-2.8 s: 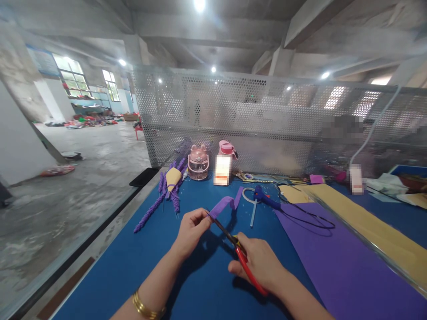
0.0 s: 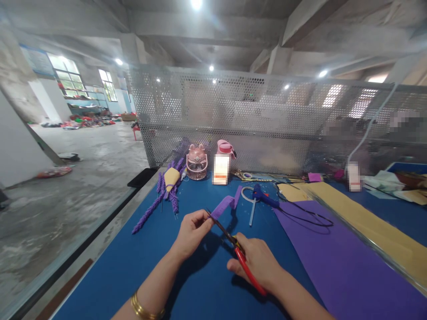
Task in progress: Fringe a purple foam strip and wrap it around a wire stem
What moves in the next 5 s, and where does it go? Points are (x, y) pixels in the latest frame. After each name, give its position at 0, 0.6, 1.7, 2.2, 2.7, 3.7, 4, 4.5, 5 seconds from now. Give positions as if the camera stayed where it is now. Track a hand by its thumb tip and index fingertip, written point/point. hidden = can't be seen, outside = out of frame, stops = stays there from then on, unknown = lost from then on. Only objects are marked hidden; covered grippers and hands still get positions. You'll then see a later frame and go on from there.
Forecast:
right hand: (225, 259)/(238, 254) (225, 251)/(237, 255) (225, 250)/(237, 254) (226, 256)/(237, 250) (225, 250)/(238, 255) (229, 257)/(237, 256) (225, 260)/(237, 255) (222, 257)/(237, 254) (223, 252)/(236, 254)

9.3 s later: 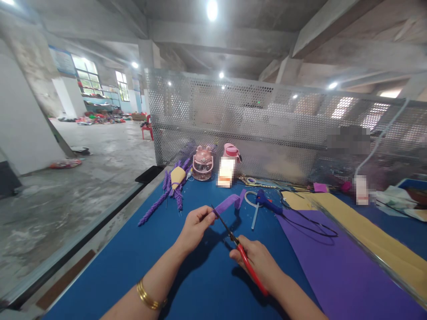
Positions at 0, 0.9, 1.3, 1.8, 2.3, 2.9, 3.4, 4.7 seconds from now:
right hand: (228, 248)/(241, 256) (232, 252)/(239, 254) (231, 256)/(240, 255) (228, 248)/(239, 256) (227, 248)/(239, 256) (228, 247)/(240, 258) (229, 249)/(241, 258) (235, 253)/(246, 259)

